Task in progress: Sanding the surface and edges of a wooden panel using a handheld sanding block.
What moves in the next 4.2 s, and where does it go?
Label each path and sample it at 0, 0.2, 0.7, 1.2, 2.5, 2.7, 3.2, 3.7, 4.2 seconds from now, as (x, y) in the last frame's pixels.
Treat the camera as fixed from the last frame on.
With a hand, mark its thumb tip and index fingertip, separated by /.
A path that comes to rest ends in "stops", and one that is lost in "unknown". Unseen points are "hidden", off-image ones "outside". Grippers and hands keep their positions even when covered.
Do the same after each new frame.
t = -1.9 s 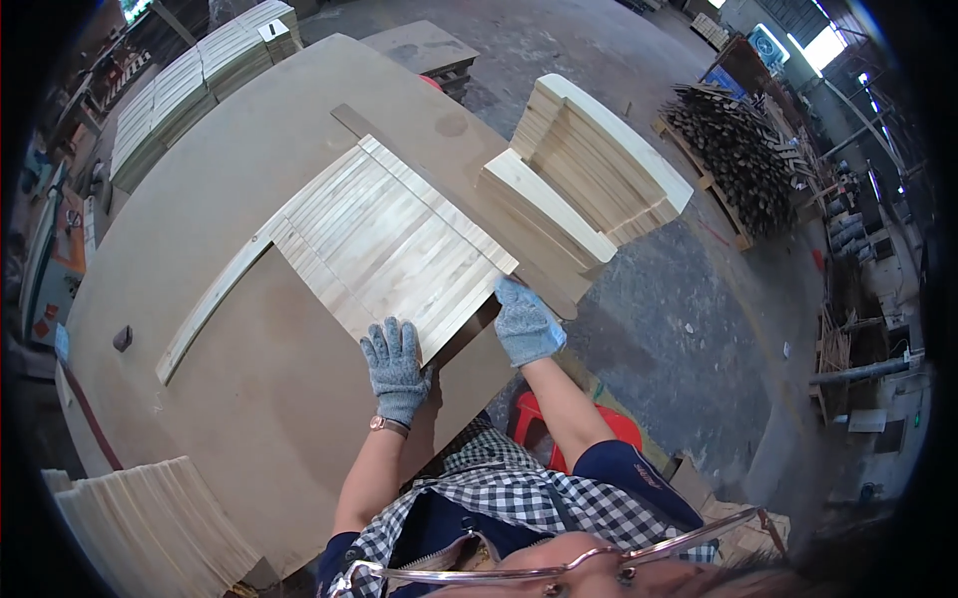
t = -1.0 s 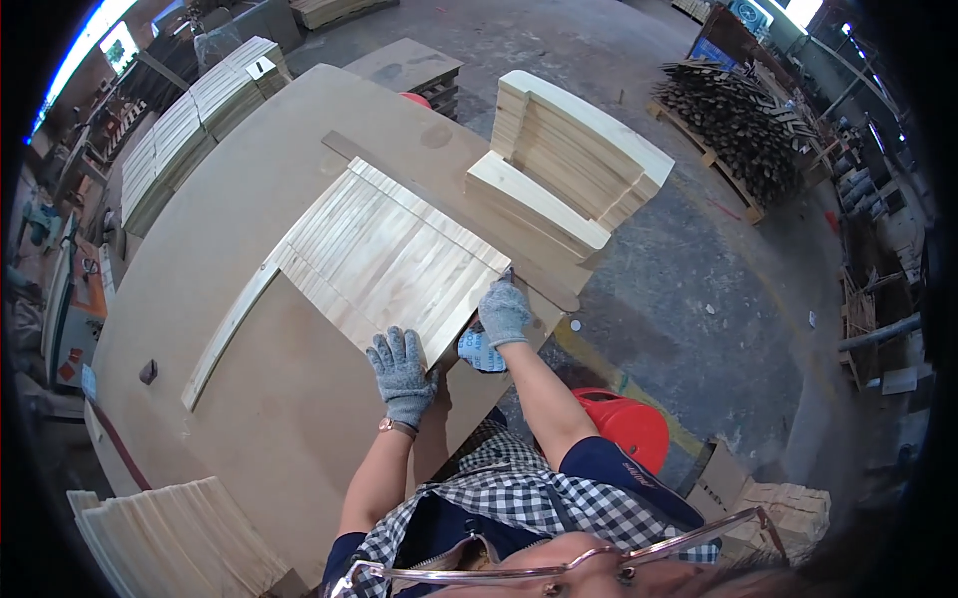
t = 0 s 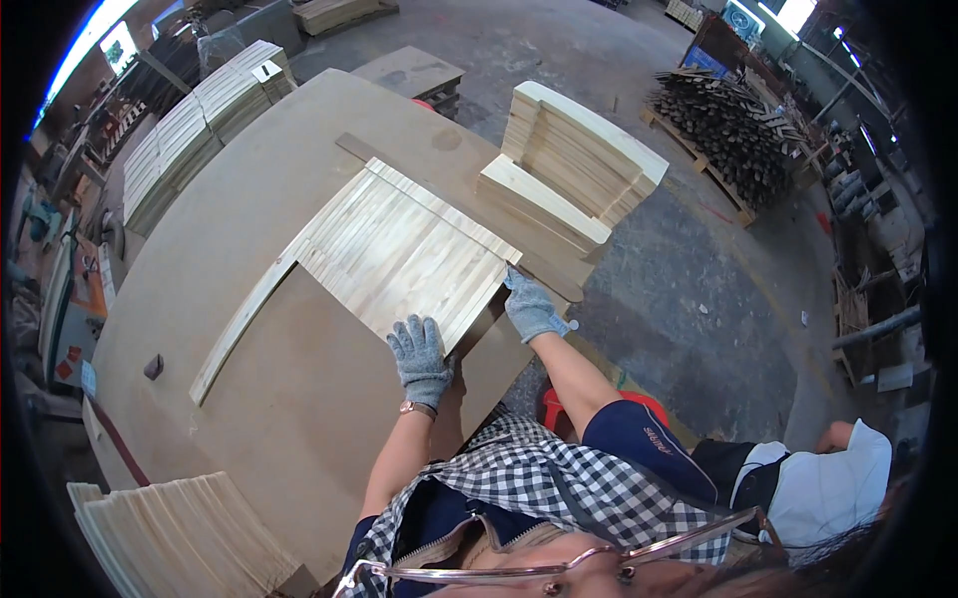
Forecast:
folded sandpaper sheet, maroon with blue back: (557, 320) (515, 354) (499, 348) (513, 327) (522, 318) (520, 316) (446, 256) (410, 211) (494, 285)
right hand: (513, 291)/(510, 275) (518, 300)/(520, 291) (504, 295)/(512, 278) (506, 279)/(507, 274) (493, 278)/(481, 258) (484, 271)/(468, 245) (413, 218)/(403, 203) (383, 179)/(378, 169) (498, 296)/(475, 286)

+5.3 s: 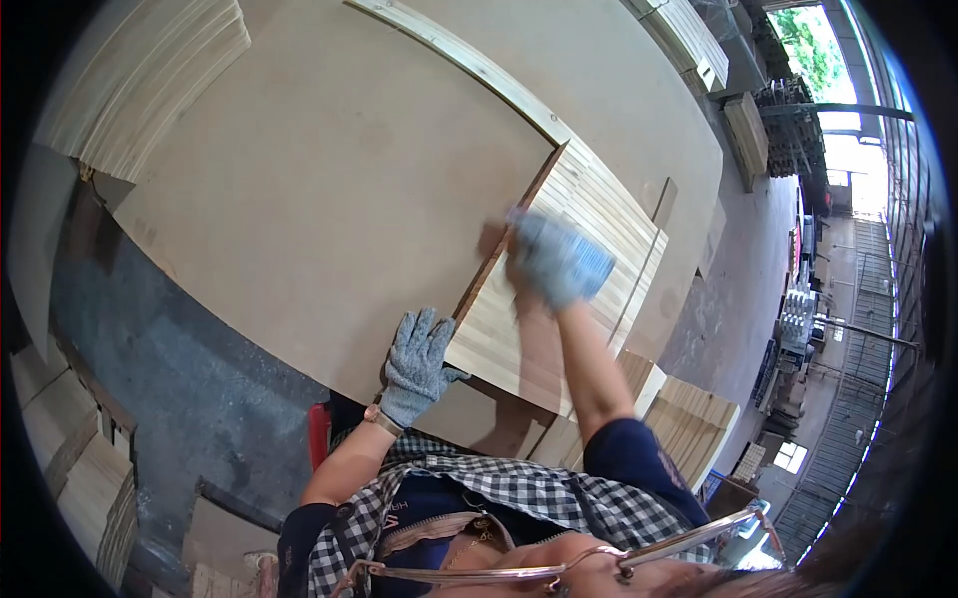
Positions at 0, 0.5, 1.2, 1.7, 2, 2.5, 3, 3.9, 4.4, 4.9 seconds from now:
folded sandpaper sheet, maroon with blue back: (584, 262) (594, 245) (528, 271) (459, 400) (470, 361) (534, 237) (515, 406) (580, 110) (539, 170) (474, 294)
left hand: (465, 377)/(448, 323) (464, 377)/(445, 326) (446, 366)/(443, 310) (452, 356)/(456, 293) (453, 359)/(464, 299) (465, 362)/(474, 300) (457, 366)/(472, 325) (535, 411)/(544, 360) unknown
right hand: (519, 247)/(511, 233) (526, 215)/(517, 203) (556, 203)/(559, 199) (477, 328)/(495, 300) (495, 295)/(511, 271) (570, 179)/(574, 171) (517, 333)/(520, 296) (570, 161)/(565, 160) (529, 217)/(525, 208) (466, 352)/(465, 347)

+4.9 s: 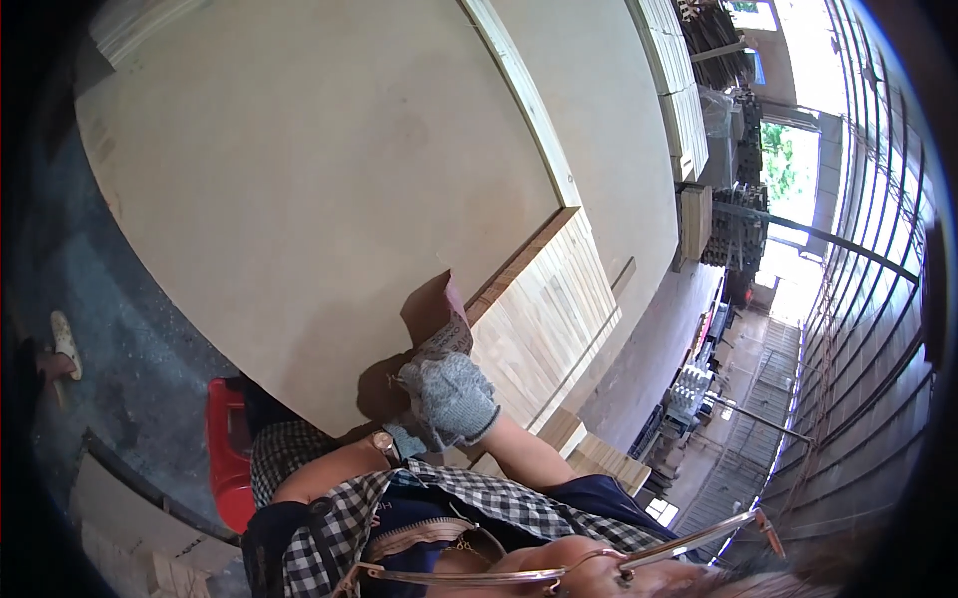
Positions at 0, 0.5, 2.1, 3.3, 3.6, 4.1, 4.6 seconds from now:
folded sandpaper sheet, maroon with blue back: (448, 323) (595, 191) (484, 362) (575, 348) (582, 279) (529, 382) (569, 317)
right hand: (427, 380)/(426, 374) (566, 203)/(562, 193) (418, 407)/(410, 393) (491, 286)/(494, 276) (551, 218)/(557, 216) (467, 331)/(470, 318) (522, 263)/(522, 255)

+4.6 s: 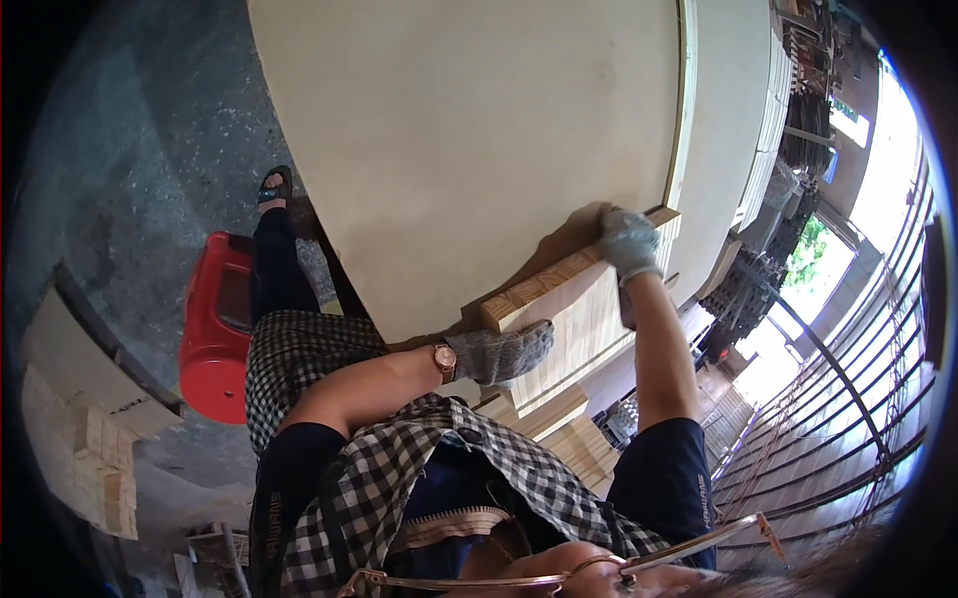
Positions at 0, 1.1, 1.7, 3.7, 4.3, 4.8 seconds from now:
folded sandpaper sheet, maroon with blue back: (624, 299) (576, 351) (492, 365) (421, 438) (468, 388) (479, 381)
left hand: (516, 369)/(546, 343) (514, 360)/(528, 345) (513, 375)/(528, 347) (471, 360)/(520, 333) (454, 365)/(505, 334) (460, 370)/(500, 338)
right hand: (603, 230)/(604, 224) (493, 302)/(497, 295) (459, 342)/(468, 328) (491, 414)/(487, 407) (518, 347)/(515, 344) (520, 342)/(518, 339)

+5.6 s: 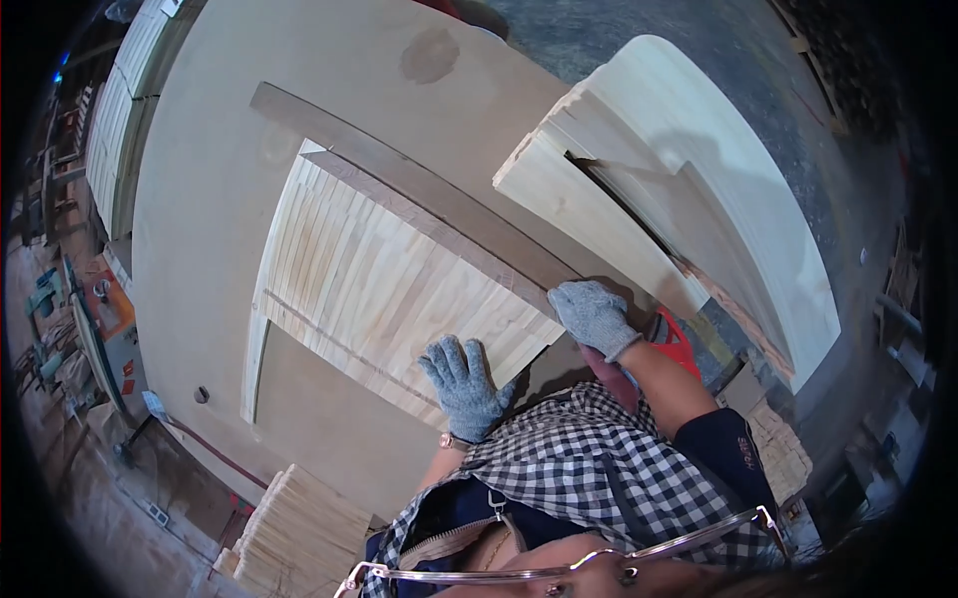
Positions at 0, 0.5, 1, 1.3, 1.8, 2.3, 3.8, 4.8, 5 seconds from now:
folded sandpaper sheet, maroon with blue back: (605, 369) (515, 293) (526, 294) (527, 295) (477, 282) (429, 253) (509, 292) (543, 321) (541, 325)
left hand: (516, 377)/(471, 344) (515, 376)/(470, 344) (523, 375)/(483, 337) (523, 378)/(485, 341) (517, 386)/(494, 350) (514, 383)/(497, 351) (328, 365)/(308, 354) (348, 396)/(335, 389) (348, 404)/(336, 395)
right hand: (545, 302)/(547, 299) (453, 237)/(457, 230) (455, 239)/(460, 235) (446, 238)/(455, 235) (410, 221)/(413, 219) (367, 189)/(368, 187) (457, 225)/(454, 210) (495, 256)/(492, 241) (495, 254)/(494, 234)

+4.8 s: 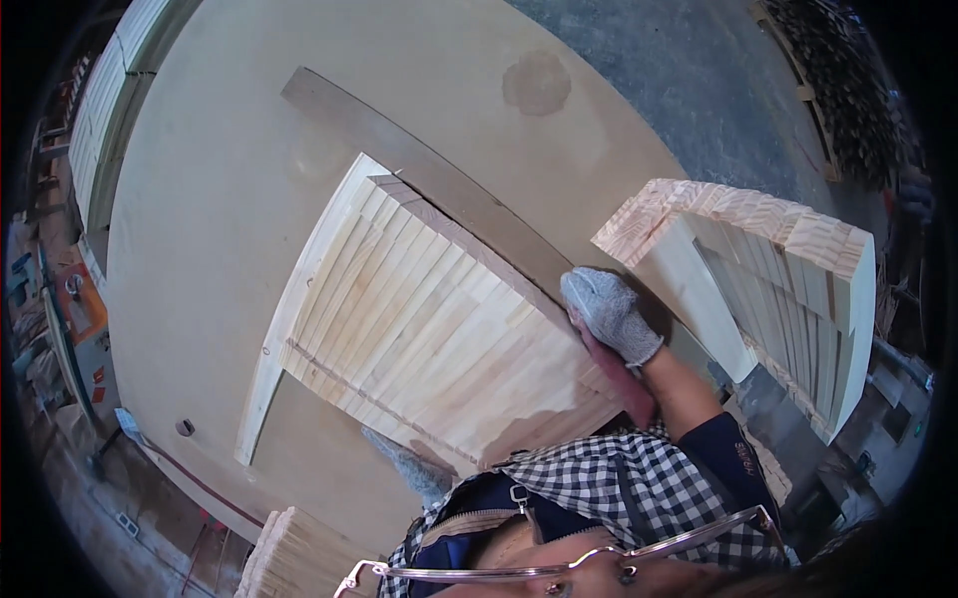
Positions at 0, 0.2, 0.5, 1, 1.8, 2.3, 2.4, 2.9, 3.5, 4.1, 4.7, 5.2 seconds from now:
folded sandpaper sheet, maroon with blue back: (614, 368) (608, 371) (598, 372) (613, 386) (469, 243) (461, 241) (462, 239) (450, 226) (453, 231) (627, 419) (592, 402) (591, 410)
panel of bunched pale wooden slats: (439, 332) (439, 332) (439, 332) (439, 332) (439, 332) (438, 331) (437, 334) (441, 340) (443, 328) (446, 354) (435, 333) (427, 325)
left hand: (379, 440)/(357, 431) (375, 447)/(356, 435) (369, 442)/(355, 430) (358, 419)/(325, 406) (359, 410)/(327, 396) (363, 407)/(328, 396) (362, 407)/(327, 397) (320, 298)/(289, 278) (336, 271)/(330, 256) (324, 405)/(296, 389) (304, 382)/(294, 357) (361, 429)/(344, 400)
right hand: (566, 301)/(563, 285) (564, 298)/(564, 277) (525, 284)/(522, 268) (553, 308)/(546, 294) (385, 171)/(387, 166) (388, 169)/(391, 166) (375, 164)/(377, 160) (373, 163)/(377, 161) (390, 165)/(399, 159) (597, 346)/(600, 332) (573, 355)/(575, 356) (587, 352)/(582, 344)

